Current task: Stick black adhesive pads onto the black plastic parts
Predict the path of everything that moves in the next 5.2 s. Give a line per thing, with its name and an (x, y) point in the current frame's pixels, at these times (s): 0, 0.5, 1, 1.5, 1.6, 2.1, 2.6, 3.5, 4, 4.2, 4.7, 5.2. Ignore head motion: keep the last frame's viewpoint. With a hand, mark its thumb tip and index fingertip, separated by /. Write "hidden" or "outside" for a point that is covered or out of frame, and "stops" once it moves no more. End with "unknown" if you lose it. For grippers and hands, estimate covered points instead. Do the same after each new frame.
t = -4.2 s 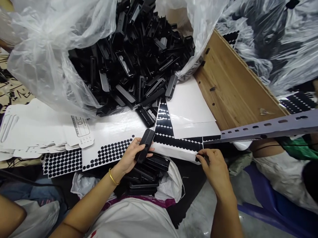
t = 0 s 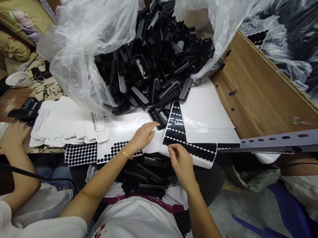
black plastic part: (158, 118) (156, 120) (161, 116) (162, 116) (164, 116) (163, 117) (149, 155) stops
black adhesive pad: hidden (174, 153) (174, 153) (174, 153) (174, 153) (174, 153) (174, 153) (174, 153) (175, 153) (173, 157) (155, 159) hidden
left hand: (154, 130)/(160, 124) (147, 116)/(150, 118) (157, 118)/(155, 116) (157, 116)/(158, 116) (158, 116)/(158, 118) (156, 116)/(160, 118) (151, 147)/(152, 147) (149, 149)/(151, 149) (149, 148)/(151, 146) (151, 151)/(153, 145) stops
right hand: (170, 147)/(168, 149) (145, 137)/(144, 136) (143, 142)/(142, 143) (137, 154)/(138, 156) (141, 170)/(143, 170) (130, 174)/(135, 173) (158, 162)/(159, 167) (153, 154)/(153, 158) (178, 153)/(177, 151) (173, 155)/(174, 158) (154, 157)/(156, 161) (152, 156)/(153, 160)

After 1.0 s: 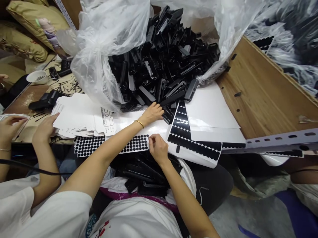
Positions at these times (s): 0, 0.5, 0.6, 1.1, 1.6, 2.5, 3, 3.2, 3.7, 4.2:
black plastic part: (166, 114) (167, 114) (170, 115) (170, 115) (155, 148) stops
black adhesive pad: (178, 149) (178, 149) (178, 149) (178, 149) (178, 149) (178, 149) (180, 150) (178, 154) (160, 154) hidden
left hand: (163, 116)/(161, 115) (163, 115)/(164, 115) (164, 114)/(164, 116) (162, 114)/(166, 115) (158, 141)/(158, 143) (156, 143)/(157, 144) (156, 143)/(157, 141) (157, 146)/(158, 141) stops
right hand: (149, 138)/(148, 139) (144, 147)/(144, 150) (147, 162)/(149, 163) (136, 167)/(140, 166) (164, 155)/(165, 161) (159, 149)/(159, 153) (183, 150)/(182, 148) (178, 152)/(179, 155) (159, 151)/(162, 155) (158, 151)/(159, 155)

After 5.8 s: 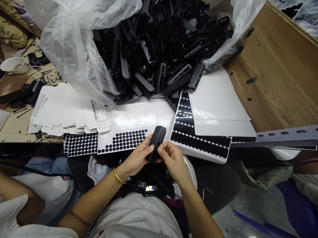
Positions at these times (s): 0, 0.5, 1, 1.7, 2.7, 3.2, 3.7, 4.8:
black plastic part: hidden hidden hidden hidden (146, 98) (150, 137) (148, 136) (154, 142)
left hand: (156, 145)/(157, 132) (157, 151)/(157, 133) (157, 161)/(157, 135) (127, 61)/(114, 45) (142, 105)/(139, 105) (146, 134)/(149, 134) (143, 134)/(147, 132) (151, 140)/(153, 139)
right hand: (158, 147)/(159, 152) (158, 147)/(158, 151) (167, 147)/(171, 141) (171, 149)/(171, 151) (150, 132)/(146, 130) (157, 135)/(157, 139) unknown

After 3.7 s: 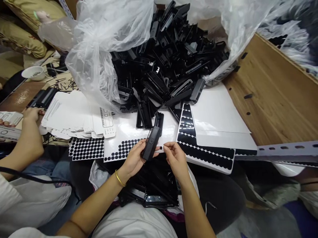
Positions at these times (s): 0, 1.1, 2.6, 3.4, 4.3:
black plastic part: (151, 143) (157, 150) (160, 159) (157, 163) (154, 162)
left hand: (147, 142)/(150, 140) (154, 147)/(156, 147) (162, 148)/(163, 147) (161, 151)/(163, 151) (163, 155)/(161, 152)

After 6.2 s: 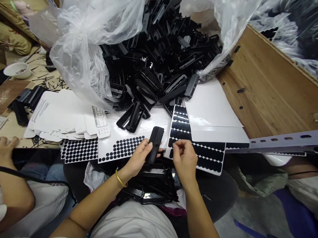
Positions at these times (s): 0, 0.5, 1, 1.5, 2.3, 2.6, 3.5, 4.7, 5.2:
black plastic part: (155, 145) (168, 145) (175, 135) (156, 144) (158, 147) (158, 147) hidden hidden hidden
left hand: (155, 142)/(158, 144) (171, 141)/(170, 144) (176, 131)/(173, 136) (157, 144)/(159, 141) (159, 147)/(162, 140) (158, 147)/(162, 139) (151, 148)/(154, 140) (156, 139)/(160, 138) (157, 140)/(159, 138)
right hand: (174, 145)/(173, 146) (175, 152)/(175, 148) (180, 149)/(180, 149) (167, 150)/(169, 155) (159, 150)/(162, 155) (159, 149)/(161, 155) (166, 143)/(166, 145) (161, 144)/(161, 149) (160, 145)/(160, 149)

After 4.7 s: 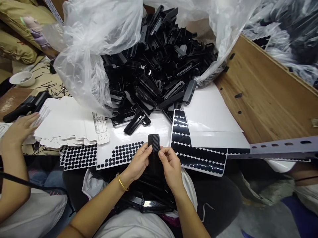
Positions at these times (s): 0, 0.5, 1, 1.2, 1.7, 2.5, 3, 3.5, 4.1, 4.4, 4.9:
black plastic part: (154, 153) (154, 154) (155, 157) (159, 158) (161, 155) (168, 148) (156, 144) (164, 146) stops
left hand: (154, 145)/(158, 144) (156, 146)/(158, 144) (158, 147)/(161, 150) (161, 148)/(165, 149) (164, 149)/(166, 147) (173, 145)/(171, 141) (160, 146)/(161, 138) (168, 151)/(166, 141) stops
right hand: (160, 150)/(160, 155) (159, 151)/(158, 155) (175, 151)/(176, 152) (185, 157)/(184, 157) (178, 159)/(175, 157) (179, 157)/(181, 161) (182, 157)/(182, 157) (181, 158)/(180, 155) (175, 162)/(173, 166) (170, 161)/(170, 164) (174, 162)/(176, 166)

